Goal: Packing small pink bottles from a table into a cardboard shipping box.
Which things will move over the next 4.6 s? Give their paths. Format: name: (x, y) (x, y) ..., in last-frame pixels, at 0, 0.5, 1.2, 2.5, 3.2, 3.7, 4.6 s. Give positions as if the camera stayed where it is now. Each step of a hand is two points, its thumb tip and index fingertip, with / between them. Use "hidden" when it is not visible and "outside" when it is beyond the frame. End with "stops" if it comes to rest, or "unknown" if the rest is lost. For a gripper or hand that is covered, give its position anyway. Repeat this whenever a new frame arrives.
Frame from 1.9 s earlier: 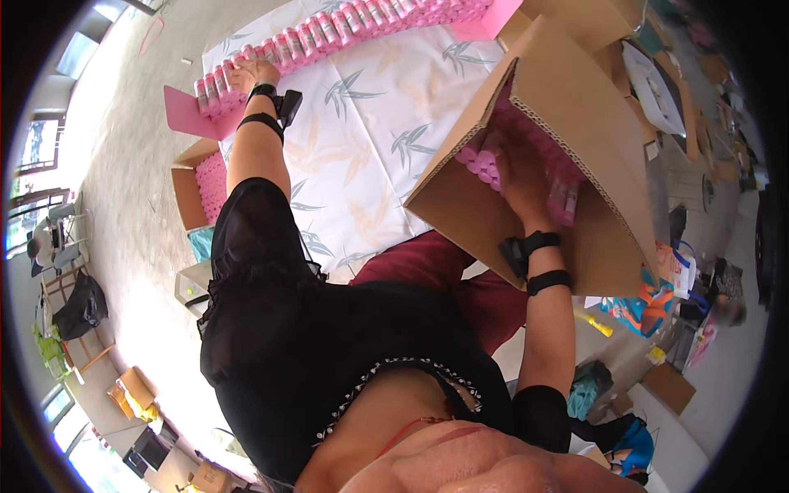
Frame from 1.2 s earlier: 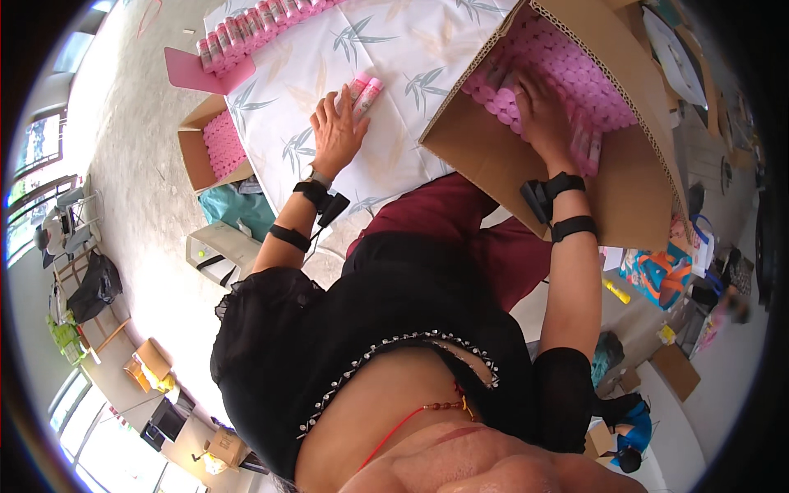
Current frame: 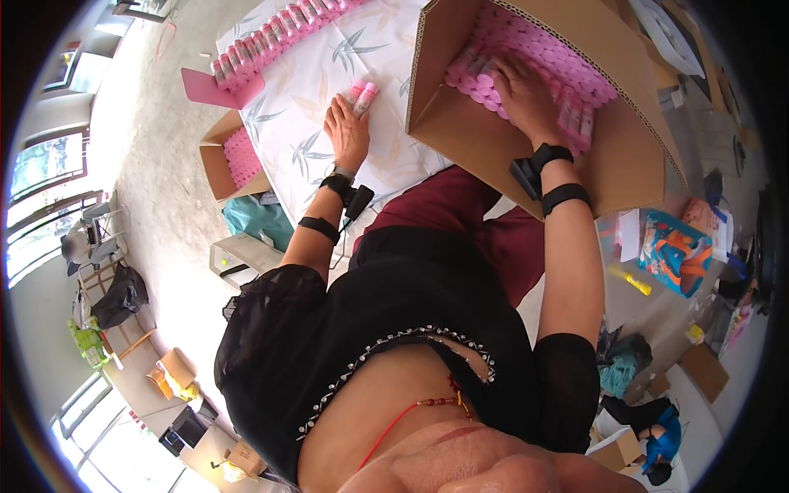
pair of small pink bottles: (359, 99) (360, 95) (374, 149) hidden hidden hidden hidden
left hand: (365, 116)/(338, 95) (364, 110)/(338, 91) (367, 171)/(357, 136) (466, 56)/(466, 35) (465, 64)/(476, 56) (475, 69)/(481, 53) (458, 80)/(460, 60)
right hand: (497, 74)/(497, 58) (493, 70)/(497, 57) (482, 73)/(491, 57) (478, 71)/(485, 43) (475, 73)/(481, 60) (491, 63)/(487, 58) (478, 76)/(482, 84)

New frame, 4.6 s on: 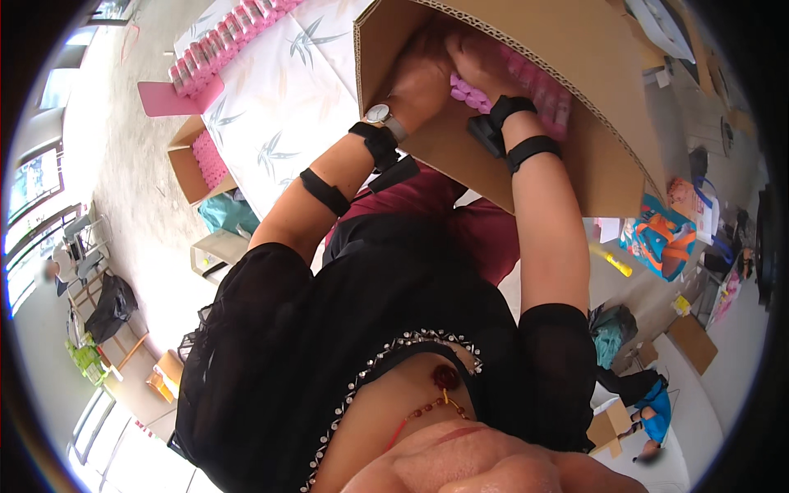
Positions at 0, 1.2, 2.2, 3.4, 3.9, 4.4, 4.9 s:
left hand: (440, 65)/(444, 43) (482, 73)/(499, 41) (525, 95)/(539, 72) (520, 94)/(532, 74) (516, 72)/(523, 55) (514, 75)/(521, 60) (523, 80)/(525, 59)
right hand: (464, 58)/(469, 65) (504, 71)/(513, 51) (546, 92)/(556, 84) (541, 87)/(552, 79) (536, 78)/(552, 70) (533, 79)/(549, 71) (538, 77)/(555, 78)

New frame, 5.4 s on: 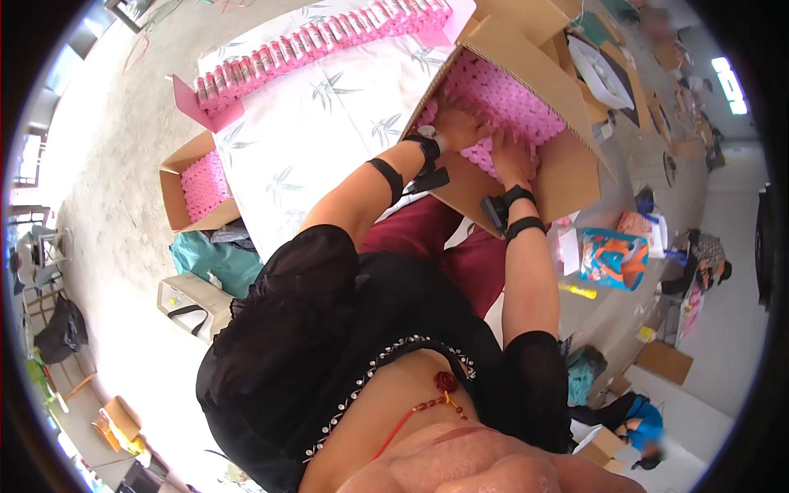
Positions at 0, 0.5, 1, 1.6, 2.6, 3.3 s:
bunch of small pink bottles: (413, 11) (413, 11) (416, 1) (428, 14) (426, 71) (402, 105)
left hand: (490, 130)/(487, 113) (427, 149)/(453, 142) (422, 13)/outside (440, 1)/outside (441, 69)/(436, 64) (403, 106)/(421, 93)

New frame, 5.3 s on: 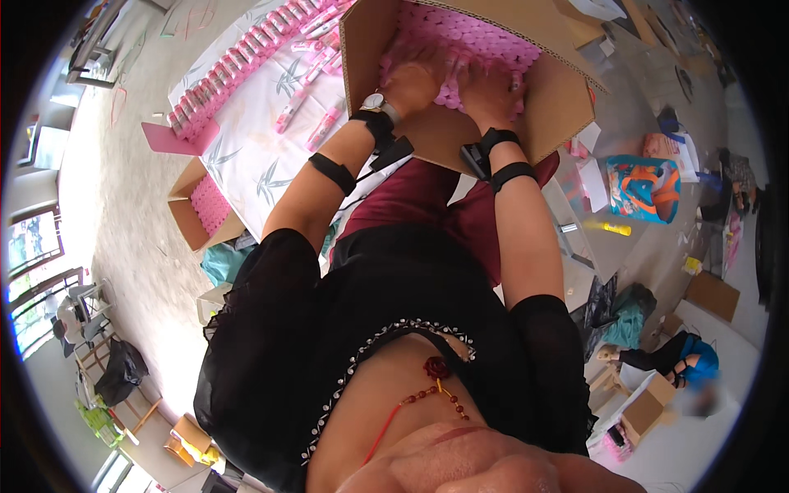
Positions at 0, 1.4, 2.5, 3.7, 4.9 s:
pair of small pink bottles: (324, 126) (324, 126) (324, 126) (333, 141) (334, 127)
left hand: (436, 76)/(455, 53) (460, 71)/(453, 49) (459, 75)/(463, 58) (344, 166)/(321, 136) (340, 150)/(318, 125)
right hand: (465, 69)/(478, 58) (471, 72)/(500, 65) (467, 70)/(477, 58) (481, 72)/(491, 60) (477, 71)/(487, 61)

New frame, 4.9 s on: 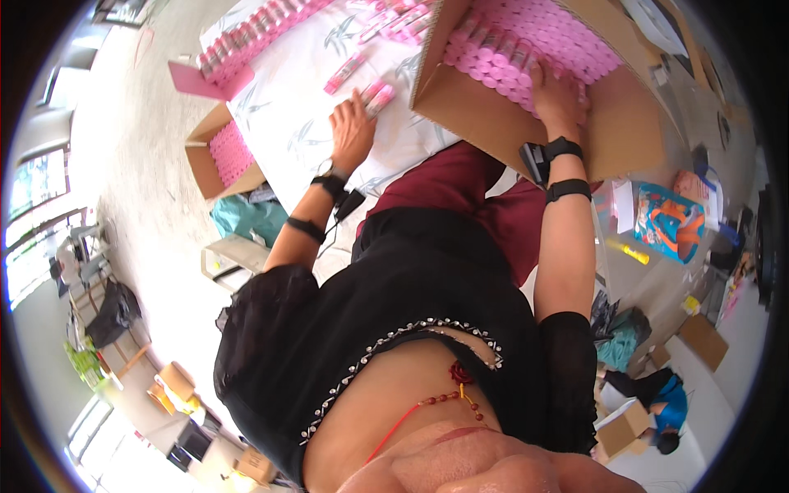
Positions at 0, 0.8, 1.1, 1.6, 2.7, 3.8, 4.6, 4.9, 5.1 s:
pair of small pink bottles: (375, 99) (549, 70) (530, 63) (555, 90) hidden hidden hidden hidden hidden
small pink bottle: (345, 73) (345, 73) (345, 73) (345, 73) (345, 73) (327, 63) (333, 62) stops
small pink bottle: hidden hidden hidden hidden hidden (342, 79) (350, 68) (359, 89) (358, 89)
left hand: (375, 122)/(355, 93) (554, 76)/(553, 66) (562, 77)/(562, 62) (561, 99)/(555, 87) (475, 104)/(501, 97) (315, 73)/(317, 63) (349, 81)/(351, 72) (356, 102)/(365, 98) (356, 105)/(352, 94)
right hand: (531, 67)/(540, 58) (533, 94)/(559, 89) (523, 113)/(561, 104) (537, 140)/(552, 126) (561, 89)/(566, 74) (567, 99)/(570, 75) stops

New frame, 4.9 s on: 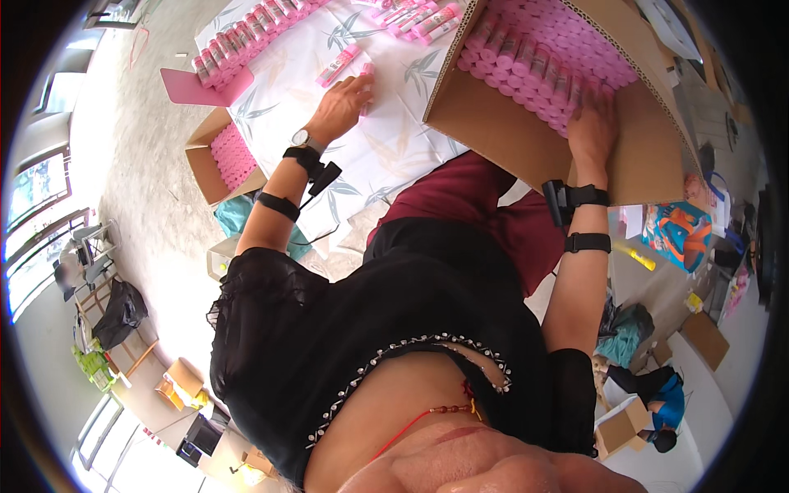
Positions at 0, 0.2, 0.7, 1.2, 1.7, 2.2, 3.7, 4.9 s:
small pink bottle: (338, 65) (338, 65) (338, 65) (341, 62) (373, 134) (567, 69) hidden hidden
small pink bottle: (366, 89) (366, 89) (354, 77) (352, 70) (365, 134) (562, 67) hidden hidden
left hand: (363, 104)/(373, 99) (364, 107)/(360, 96) (345, 92)/(336, 80) (351, 84)/(330, 57) (357, 154)/(352, 121) (567, 80)/(549, 51) (562, 95)/(560, 82) (555, 103)/(567, 84)
right hand: (584, 106)/(591, 83) (582, 105)/(590, 83) (582, 104)/(589, 83) (579, 105)/(588, 84) (578, 98)/(590, 84) (570, 91)/(587, 76) (582, 92)/(589, 80) (566, 79)/(584, 74)

